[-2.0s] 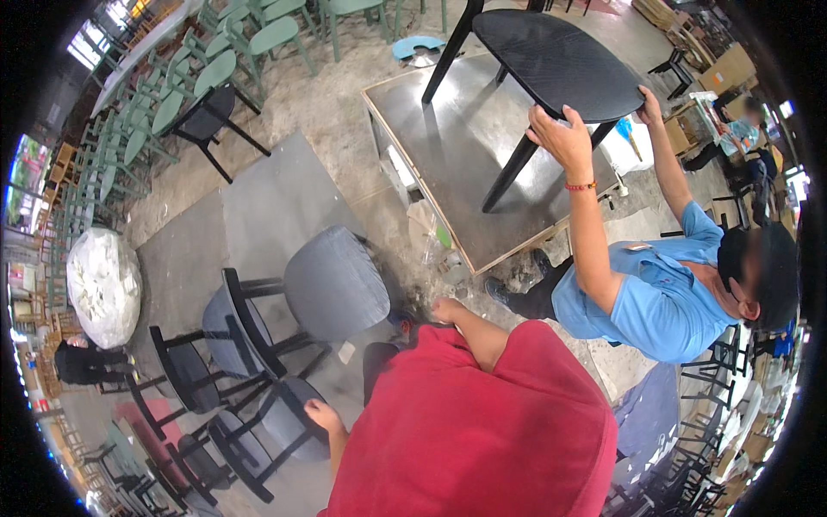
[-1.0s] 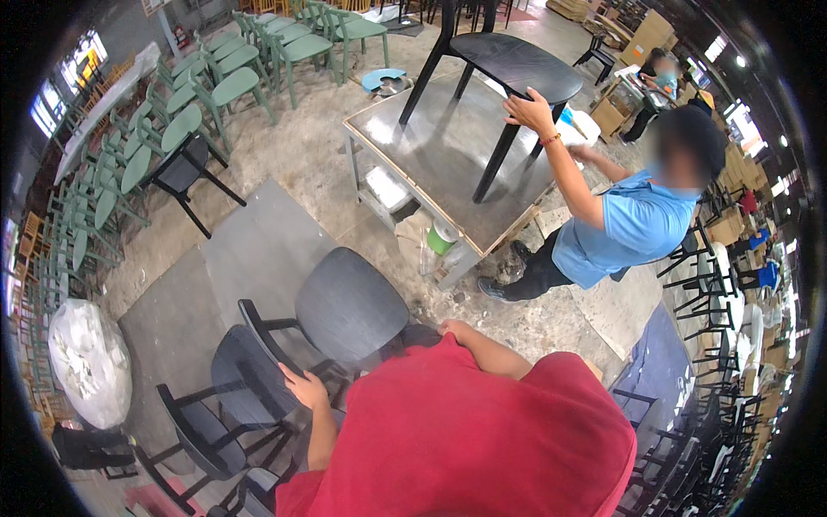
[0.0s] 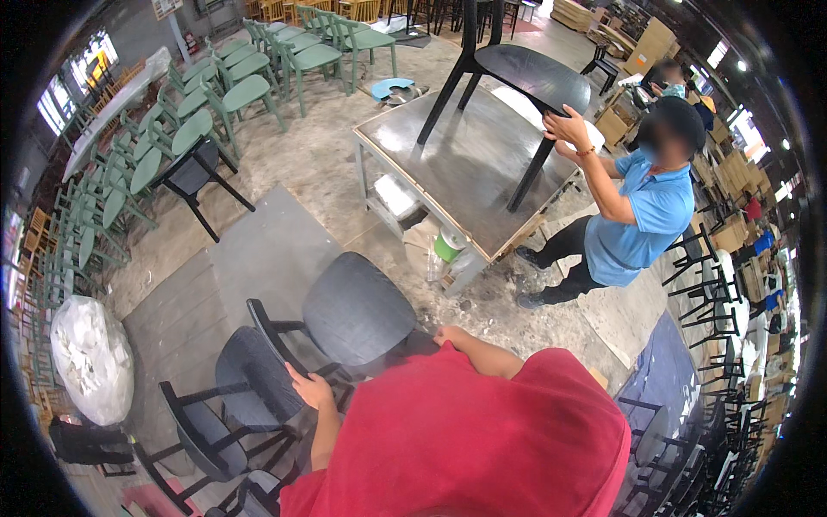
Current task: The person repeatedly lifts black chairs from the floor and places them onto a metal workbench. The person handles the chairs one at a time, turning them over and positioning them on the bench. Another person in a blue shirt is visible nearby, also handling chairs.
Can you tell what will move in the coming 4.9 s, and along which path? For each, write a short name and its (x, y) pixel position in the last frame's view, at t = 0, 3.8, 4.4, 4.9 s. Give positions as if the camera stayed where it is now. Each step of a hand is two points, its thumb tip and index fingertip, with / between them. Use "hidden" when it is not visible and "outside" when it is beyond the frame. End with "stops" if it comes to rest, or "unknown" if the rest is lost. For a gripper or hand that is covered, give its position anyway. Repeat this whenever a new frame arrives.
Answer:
left hand: (310, 377)/(285, 364) (412, 418)/(406, 420) (383, 393)/(372, 387) (304, 368)/(278, 372)

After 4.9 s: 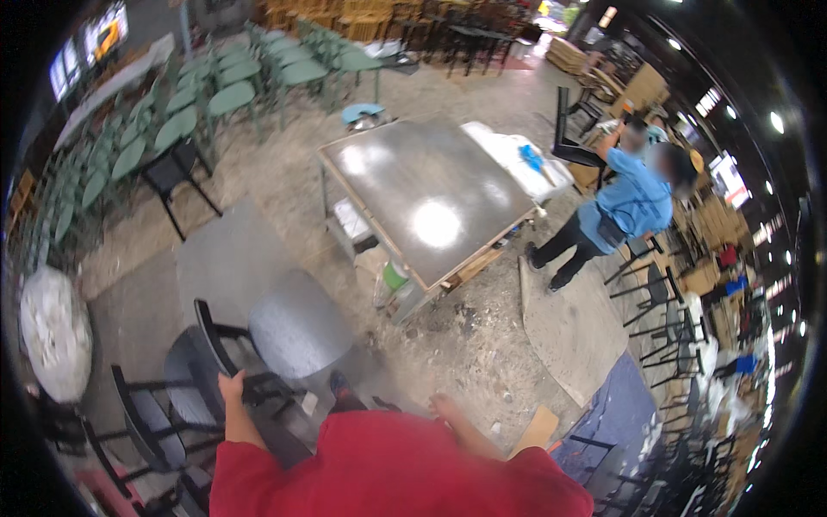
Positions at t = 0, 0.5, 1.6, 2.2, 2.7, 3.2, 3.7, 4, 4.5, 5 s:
black wooden chair: (297, 324) (295, 323) (323, 314) (304, 285) (366, 186) (463, 173) (486, 164) (484, 156) (473, 161) (462, 146)
left hand: (239, 375)/(216, 375) (218, 368)/(239, 373) (207, 288)/(253, 285) (100, 321)/(161, 247) unknown
right hand: (427, 397)/(427, 400) (423, 395)/(424, 398) (392, 331)/(403, 333) (379, 285)/(382, 286) (478, 231)/(473, 226) (550, 216)/(540, 213) (554, 207)/(548, 207) (539, 191)/(535, 195) (528, 170)/(527, 181) (518, 170)/(509, 176)

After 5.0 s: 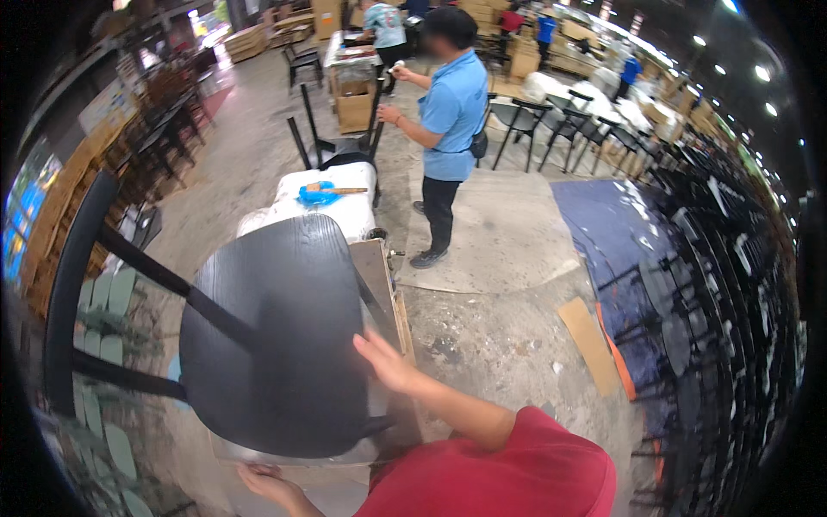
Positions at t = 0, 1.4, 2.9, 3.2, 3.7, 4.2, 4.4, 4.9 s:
black wooden chair: (275, 336) (266, 323) (259, 326) (268, 318) (268, 322) (256, 344) (263, 321) (273, 317)
left hand: (237, 464)/(253, 467) (306, 443)/(330, 438) (317, 466)/(329, 456) (304, 455)/(325, 450) (297, 447)/(319, 448) (296, 460)/(316, 457) (334, 459)/(355, 447) (419, 390)/(422, 395)
right hand: (362, 338)/(357, 332) (290, 208)/(301, 227) (279, 228)/(292, 239) (277, 226)/(291, 238) (277, 224)/(292, 238) (308, 224)/(312, 246) (284, 219)/(287, 234) (291, 220)/(290, 234)

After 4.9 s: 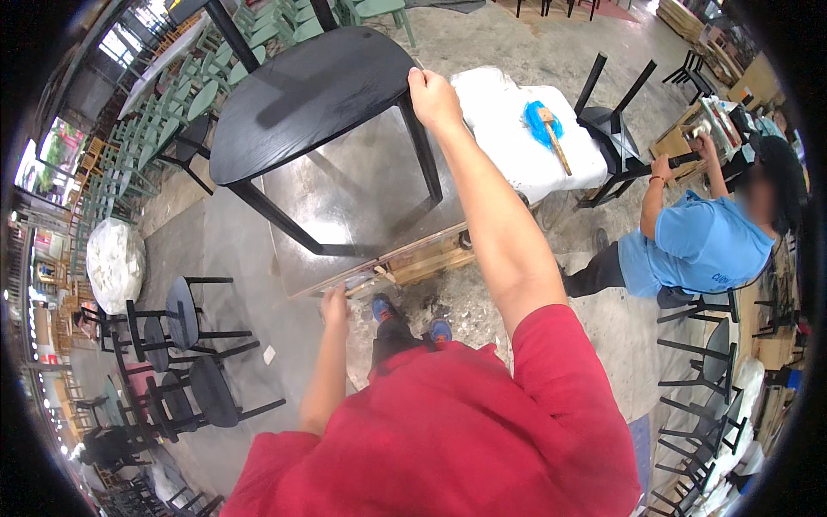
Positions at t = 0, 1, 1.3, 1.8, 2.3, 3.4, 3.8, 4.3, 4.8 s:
black wooden chair: (310, 106) (287, 110) (296, 106) (296, 107) (298, 106) (301, 107) (296, 107) (299, 104) (303, 106)
left hand: (343, 282)/(343, 287) (282, 256)/(272, 237) (318, 229)/(302, 213) (322, 229)/(303, 216) (373, 200)/(367, 188) (259, 241)/(270, 236) (211, 195)/(232, 198) (216, 177)/(230, 193) (220, 177)/(231, 194)
right hand: (415, 72)/(415, 84) (399, 73)/(397, 87) (406, 73)/(403, 88) stops

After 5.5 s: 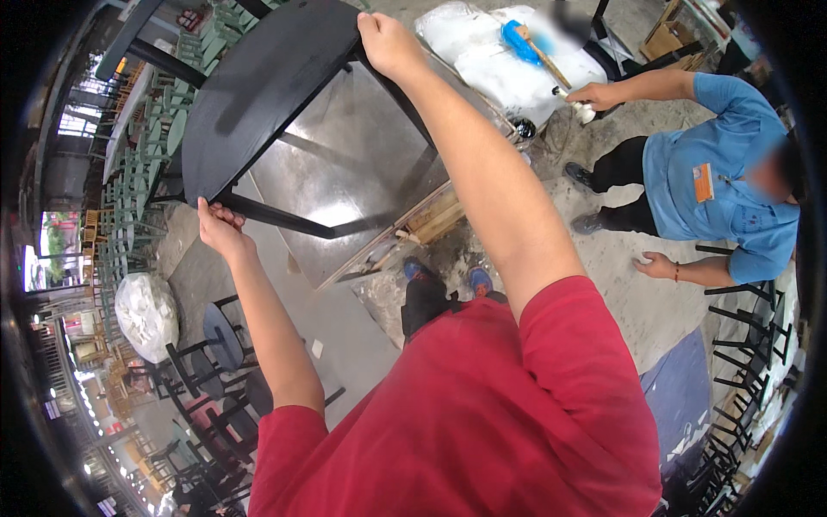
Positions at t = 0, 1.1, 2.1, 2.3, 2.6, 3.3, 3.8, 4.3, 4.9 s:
left hand: (200, 200)/(217, 211) (355, 168)/(347, 155) (310, 172)/(291, 179) (316, 170)/(295, 174) (381, 245)/(364, 240) (415, 325)/(415, 323) stops
right hand: (365, 17)/(366, 31) (365, 19)/(367, 30) (370, 13)/(372, 28) (371, 11)/(370, 25) (427, 122)/(427, 141) (495, 260)/(499, 265) stops

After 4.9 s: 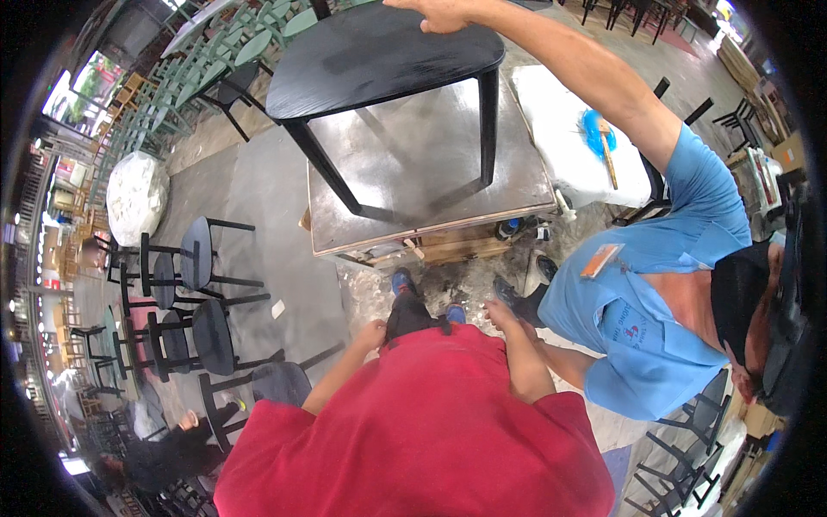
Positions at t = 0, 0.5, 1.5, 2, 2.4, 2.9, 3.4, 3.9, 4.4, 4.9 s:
black wooden chair: (382, 58) (382, 58) (393, 85) (320, 77) (297, 76) (300, 74) (304, 76) (298, 97) (522, 40) (519, 28)
left hand: (384, 328)/(386, 328) (350, 267)/(353, 269) (268, 92)/(274, 103) (264, 76)/(262, 88) (261, 73)/(257, 85) (263, 74)/(260, 85) (269, 72)/(266, 84) (278, 39)/(280, 54) (281, 45)/(303, 38) (290, 32)/(304, 28)
right hand: (483, 301)/(484, 307) (492, 296)/(491, 301) (543, 239)/(551, 241) (547, 246)/(548, 248) (552, 241)/(547, 247) (552, 241)/(547, 248) (555, 238)/(559, 245) (472, 66)/(475, 68) (476, 59)/(479, 64) (468, 47)/(471, 53)

